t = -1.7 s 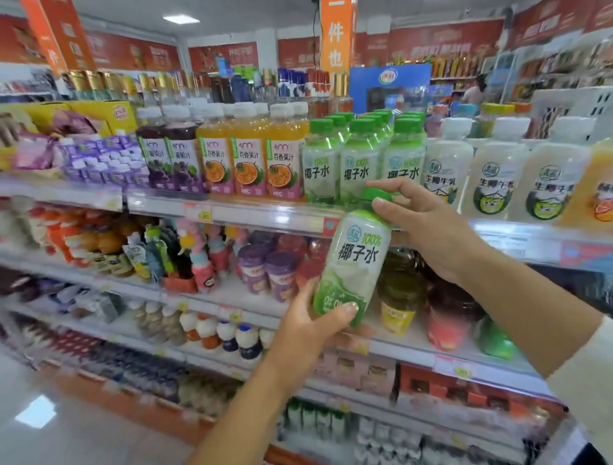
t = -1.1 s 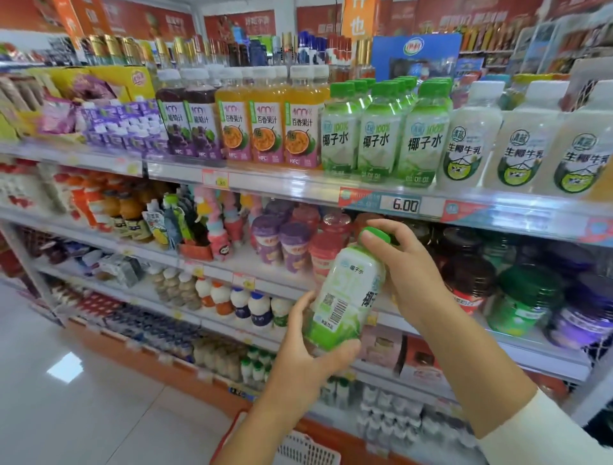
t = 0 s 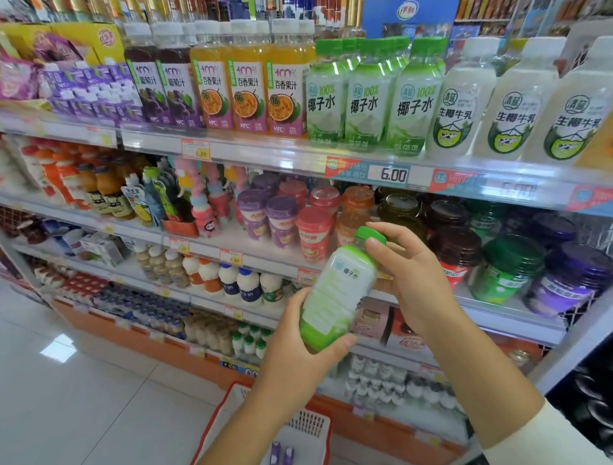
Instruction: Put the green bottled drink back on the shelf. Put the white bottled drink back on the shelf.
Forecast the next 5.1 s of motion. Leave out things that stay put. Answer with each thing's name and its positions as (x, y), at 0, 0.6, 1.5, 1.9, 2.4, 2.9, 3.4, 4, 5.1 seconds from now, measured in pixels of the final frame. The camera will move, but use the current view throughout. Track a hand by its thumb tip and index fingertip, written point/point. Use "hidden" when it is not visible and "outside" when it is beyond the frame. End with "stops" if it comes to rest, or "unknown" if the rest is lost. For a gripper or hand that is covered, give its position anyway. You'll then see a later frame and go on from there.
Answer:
green coconut water bottle: (340, 292) (346, 288) (425, 184) outside (472, 10) (430, 58) hidden hidden hidden
white coconut milk bottle: (461, 104) (461, 104) (461, 104) (461, 104) (461, 104) (461, 104) (461, 104) (508, 39) (347, 295)
left hand: (355, 332)/(325, 286) (354, 326)/(327, 283) (434, 239)/(411, 173) (457, 30)/outside (439, 47)/(439, 30) (435, 46)/(436, 29) (438, 46)/(435, 29) (448, 127)/(434, 73) (365, 348)/(328, 285)
right hand: (367, 240)/(365, 226) (372, 247)/(377, 235) (459, 134)/(457, 97) outside unknown

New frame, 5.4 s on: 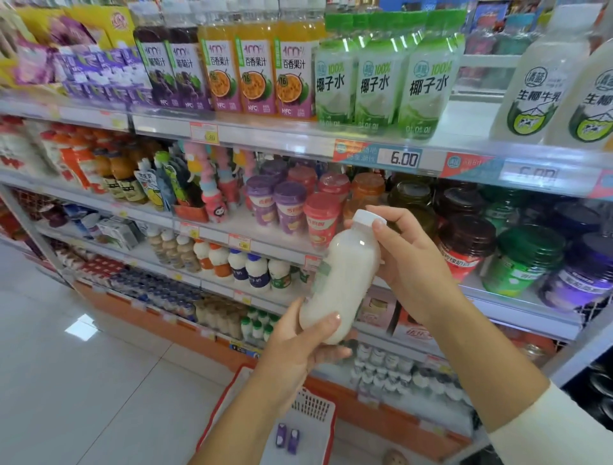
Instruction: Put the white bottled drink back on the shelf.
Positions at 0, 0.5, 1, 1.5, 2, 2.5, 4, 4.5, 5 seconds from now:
white coconut milk bottle: (341, 280) (349, 272) (358, 281) (362, 281) (437, 175) (503, 46) (484, 79) stops
white coconut milk bottle: (540, 82) (540, 82) (540, 82) (540, 82) (540, 82) (540, 82) (462, 161) (379, 244) (352, 274)
left hand: (347, 320)/(333, 290) (341, 307)/(345, 288) (365, 328)/(338, 275) (369, 332)/(351, 286) (446, 228)/(420, 166) (457, 34)/outside (469, 225)/(459, 150) (397, 291)/(377, 234) (384, 328)/(331, 252)
right hand: (368, 223)/(362, 215) (388, 222)/(381, 212) (394, 231)/(389, 218) (396, 237)/(384, 224) (459, 114)/(466, 84) outside (487, 88)/(504, 72) (388, 185)/(388, 178) (364, 217)/(363, 208)

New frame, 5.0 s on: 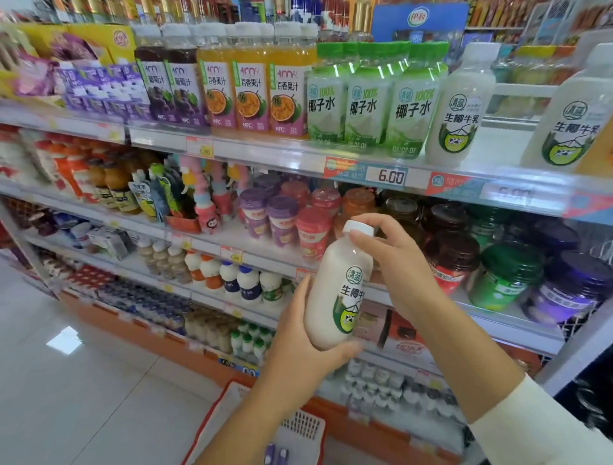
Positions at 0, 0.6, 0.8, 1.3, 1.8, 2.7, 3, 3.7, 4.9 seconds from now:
white coconut milk bottle: (339, 288) (339, 283) (346, 281) (350, 285) (353, 292) (547, 113) (546, 83) (525, 109) (520, 112)
white coconut milk bottle: (575, 115) (575, 115) (575, 115) (575, 115) (575, 115) (575, 115) (575, 115) (575, 115) (398, 265)
left hand: (368, 341)/(318, 266) (360, 326)/(320, 268) (345, 327)/(342, 294) (363, 334)/(329, 275) (366, 343)/(346, 293) (500, 156)/(479, 99) (487, 79)/(488, 17) (487, 82)/(496, 25) (410, 302)/(397, 277)
right hand: (351, 232)/(350, 223) (359, 232)/(360, 217) (379, 232)/(372, 216) (379, 236)/(377, 224) (380, 241)/(376, 237) (548, 69)/(556, 39) (527, 44)/(546, 10) (532, 66)/(529, 33) (404, 211)/(406, 206)

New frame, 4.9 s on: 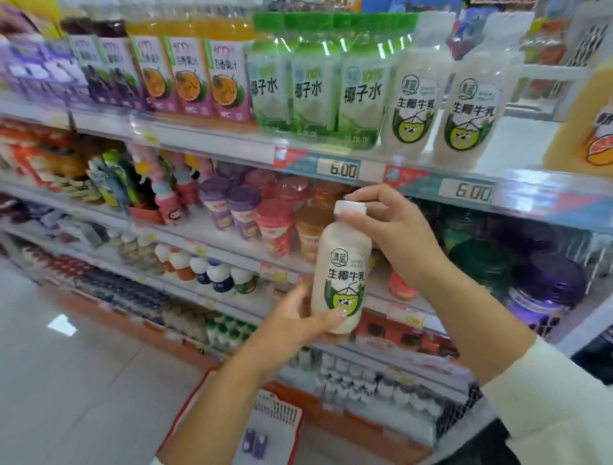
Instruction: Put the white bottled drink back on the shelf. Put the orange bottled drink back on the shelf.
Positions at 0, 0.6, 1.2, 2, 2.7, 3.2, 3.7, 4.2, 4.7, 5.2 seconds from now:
white coconut milk bottle: (342, 270) (295, 286) (291, 290) (297, 286) (302, 291) (317, 299) (358, 283) (556, 113) (550, 90) (541, 105)
left hand: (347, 315)/(341, 284) (310, 326)/(295, 294) (300, 334)/(294, 300) (290, 318)/(296, 293) (305, 337)/(302, 305) (317, 347)/(301, 293) (361, 341)/(337, 276) (485, 137)/(473, 75) (509, 61)/outside (539, 58)/outside
right hand: (341, 213)/(345, 207) (284, 228)/(288, 220) (293, 231)/(294, 224) (313, 235)/(307, 222) (322, 236)/(316, 226) (338, 250)/(334, 239) (375, 232)/(384, 225) (598, 35)/outside (565, 26)/outside (559, 39)/(559, 14)

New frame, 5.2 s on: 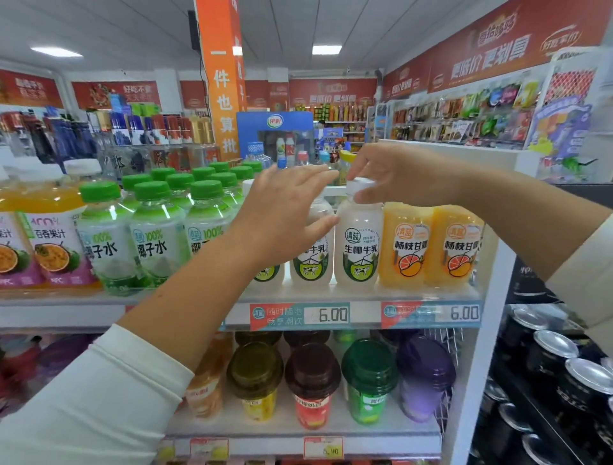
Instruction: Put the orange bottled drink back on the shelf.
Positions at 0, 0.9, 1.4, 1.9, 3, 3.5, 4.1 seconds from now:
orange mango drink bottle: (405, 242) (358, 308) outside outside outside outside outside
left hand: (341, 212)/(338, 166) (315, 300)/(315, 255) outside outside outside outside outside
right hand: (350, 197)/(345, 180) (337, 228)/(349, 210) (135, 402)/(135, 385) (66, 450)/(54, 430) outside/(106, 447) outside/(114, 459) outside/(166, 449)

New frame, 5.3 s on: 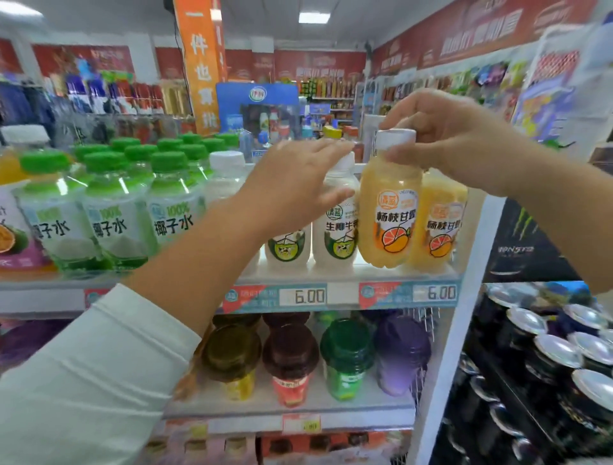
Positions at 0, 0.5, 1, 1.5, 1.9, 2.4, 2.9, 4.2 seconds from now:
orange mango drink bottle: (439, 216) (439, 216) (439, 216) (439, 216) (439, 216) (381, 314) (215, 453) outside
left hand: (354, 187)/(354, 137) (347, 196)/(350, 147) (347, 194)/(353, 144) (351, 191)/(360, 139) (356, 188)/(366, 138) (364, 375)/(354, 288) outside/(209, 459) outside
right hand: (383, 152)/(380, 130) (380, 150)/(385, 135) (382, 148)/(386, 133) (381, 165)/(375, 147) (439, 174)/(420, 151) (372, 232)/(382, 226) (197, 374)/(204, 367) (162, 402)/(166, 386)

